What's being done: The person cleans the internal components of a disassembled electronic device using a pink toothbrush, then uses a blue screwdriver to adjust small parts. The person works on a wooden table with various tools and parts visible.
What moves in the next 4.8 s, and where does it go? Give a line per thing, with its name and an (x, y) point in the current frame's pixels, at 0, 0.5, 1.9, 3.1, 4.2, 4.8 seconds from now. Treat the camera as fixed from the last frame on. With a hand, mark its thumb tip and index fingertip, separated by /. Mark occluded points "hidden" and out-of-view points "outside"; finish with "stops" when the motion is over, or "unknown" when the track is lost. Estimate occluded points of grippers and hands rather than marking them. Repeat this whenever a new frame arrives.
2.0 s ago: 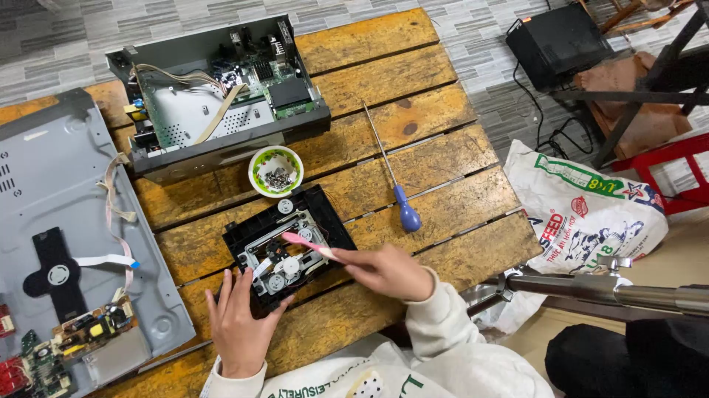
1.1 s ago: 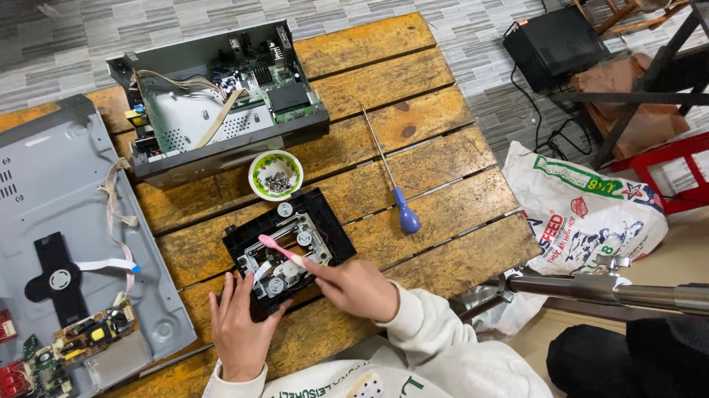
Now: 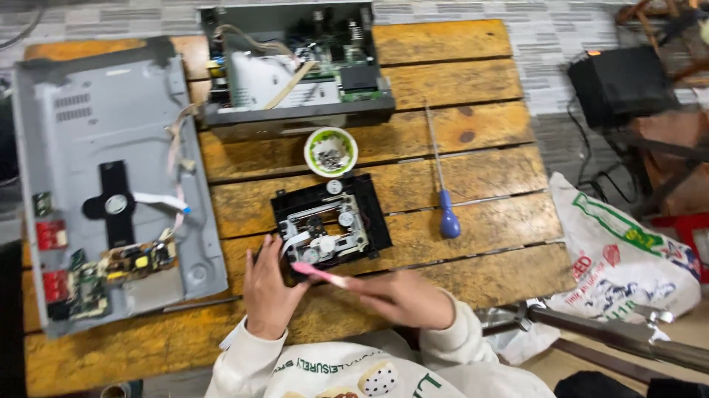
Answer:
pink toothbrush: (330, 277) (367, 263) (355, 264) (412, 211) (403, 219) (403, 219)
left hand: (319, 278)/(280, 240) (324, 274)/(290, 242) (322, 277)/(292, 249) (314, 283)/(289, 251) (286, 234)/(296, 229) (288, 239)/(295, 236)
right hand: (361, 301)/(341, 284) (400, 286)/(384, 267) (391, 287)/(377, 275) (417, 233)/(425, 220) (334, 254)/(335, 244) (334, 252)/(332, 247)

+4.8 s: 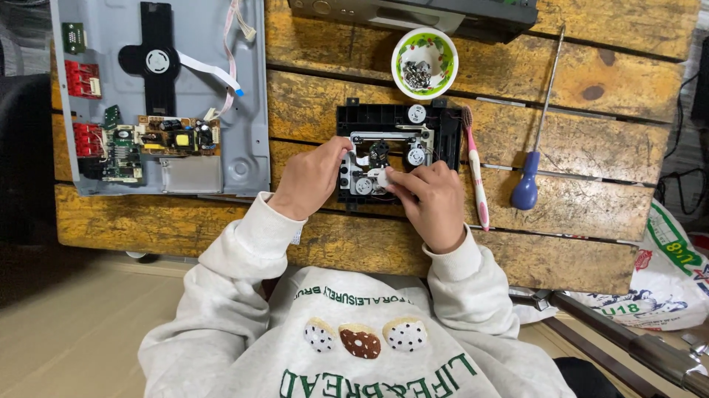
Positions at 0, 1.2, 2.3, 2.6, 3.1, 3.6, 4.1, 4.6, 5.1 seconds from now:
left hand: (341, 154)/(349, 153) (348, 160)/(346, 153) (345, 163)/(350, 152) (344, 168)/(349, 152) (341, 171)/(350, 154) (343, 171)/(351, 154) (344, 172)/(351, 154) (344, 175)/(351, 158) (337, 144)/(338, 124)
right hand: (389, 184)/(389, 177) (395, 181)/(387, 176) (386, 185)/(385, 177) (385, 188)/(386, 176) (386, 184)/(389, 180) (393, 184)/(390, 176) (384, 192)/(391, 178) (386, 187)/(398, 177) (474, 193)/(494, 185)

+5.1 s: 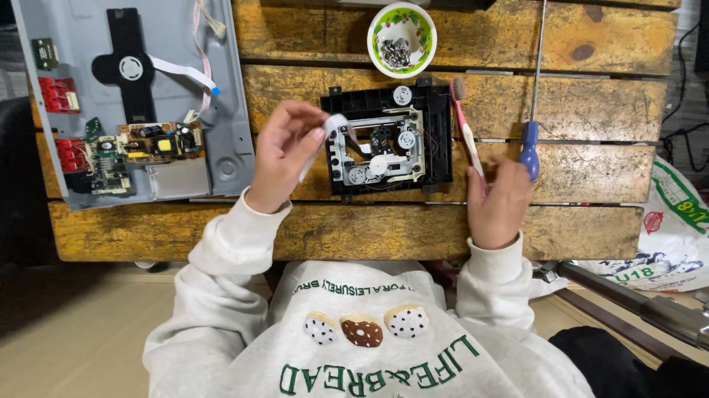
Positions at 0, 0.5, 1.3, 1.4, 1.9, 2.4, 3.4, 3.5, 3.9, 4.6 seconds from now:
pink toothbrush: (469, 137) (467, 151) (374, 191) (367, 180) (373, 195) (369, 179) (428, 160) (437, 156) (416, 146) (399, 152)
black disc drive mechanism with cables: (388, 139) (388, 139) (389, 136) (389, 137) (387, 136) (384, 136) (381, 135) (380, 137) (384, 135) (397, 128)
left hand: (323, 131)/(321, 111) (347, 158)/(359, 148) (363, 132)/(378, 81) (352, 114)/(374, 79) (349, 113)/(363, 88) (350, 117)/(362, 86) (344, 124)/(357, 87) (342, 119)/(356, 87) (324, 97)/(355, 85) (298, 68)/(304, 58)
right hand: (471, 170)/(490, 159) (482, 183)/(479, 180) (402, 216)/(393, 191) (399, 213)/(385, 185) (395, 225)/(385, 202) (397, 207)/(384, 189) (441, 201)/(439, 186) (435, 197)/(442, 179) (416, 185)/(427, 166) (416, 176)/(425, 168)

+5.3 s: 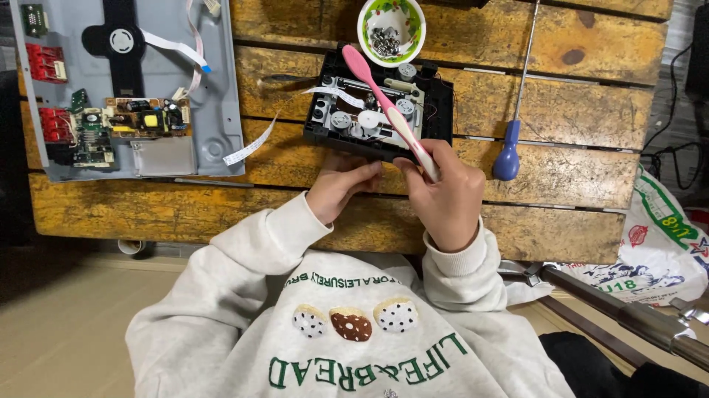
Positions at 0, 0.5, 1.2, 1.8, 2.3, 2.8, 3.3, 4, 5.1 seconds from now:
pink toothbrush: (391, 112) (399, 122) (410, 145) (438, 144) (401, 107) (426, 101) (370, 178) (369, 159) (400, 183)
left hand: (379, 165)/(375, 164) (365, 198)/(353, 177) (336, 158)/(328, 156) (341, 137)/(333, 132) (358, 153)/(362, 152) (310, 135)/(298, 131) (314, 131)/(314, 140) (297, 139)/(309, 133) (316, 159)/(325, 161)
right hand: (402, 155)/(414, 150) (408, 164)/(417, 158) (411, 176)/(415, 165) (438, 175)/(426, 171) (391, 153)/(384, 148) (410, 147)/(404, 146) (380, 204)/(385, 178) (376, 204)/(381, 172) (405, 220)/(401, 190)

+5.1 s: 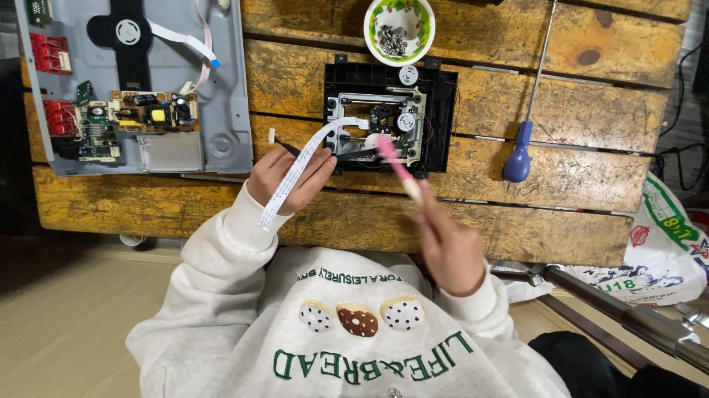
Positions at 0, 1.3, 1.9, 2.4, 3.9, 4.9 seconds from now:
pink toothbrush: (409, 184) (426, 132) (408, 135) (416, 131) (410, 139) (421, 135)
left hand: (326, 158)/(334, 161) (369, 231)/(366, 230) (387, 226)/(382, 207) (390, 177)/(396, 155) (378, 182)/(404, 155) (378, 182)/(407, 154)
right hand: (413, 221)/(410, 191) (420, 178)/(430, 169) (418, 165)/(416, 156) (426, 164)/(423, 150) (422, 170)/(415, 165) (420, 171)/(415, 158)

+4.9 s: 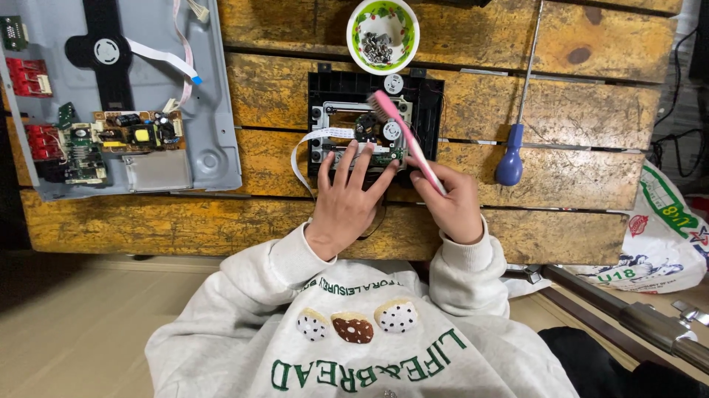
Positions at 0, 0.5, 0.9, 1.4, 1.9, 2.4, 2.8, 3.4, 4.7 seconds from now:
pink toothbrush: (412, 144) (398, 142) (393, 138) (394, 124) (394, 126) (390, 132) (389, 134) (391, 136) (397, 128)
left hand: (371, 191)/(398, 164) (379, 193)/(401, 166) (383, 167)/(381, 146) (381, 160)/(378, 154) (378, 154)/(374, 146) (379, 156)/(377, 151) (376, 155)/(375, 153) stops
right hand: (413, 180)/(407, 167) (408, 176)/(402, 158) (406, 170)/(401, 153) (403, 160)/(401, 150) (403, 163)/(404, 145) (403, 162)/(401, 145) (405, 165)/(400, 148) (413, 170)/(405, 156) (414, 167)/(403, 150)

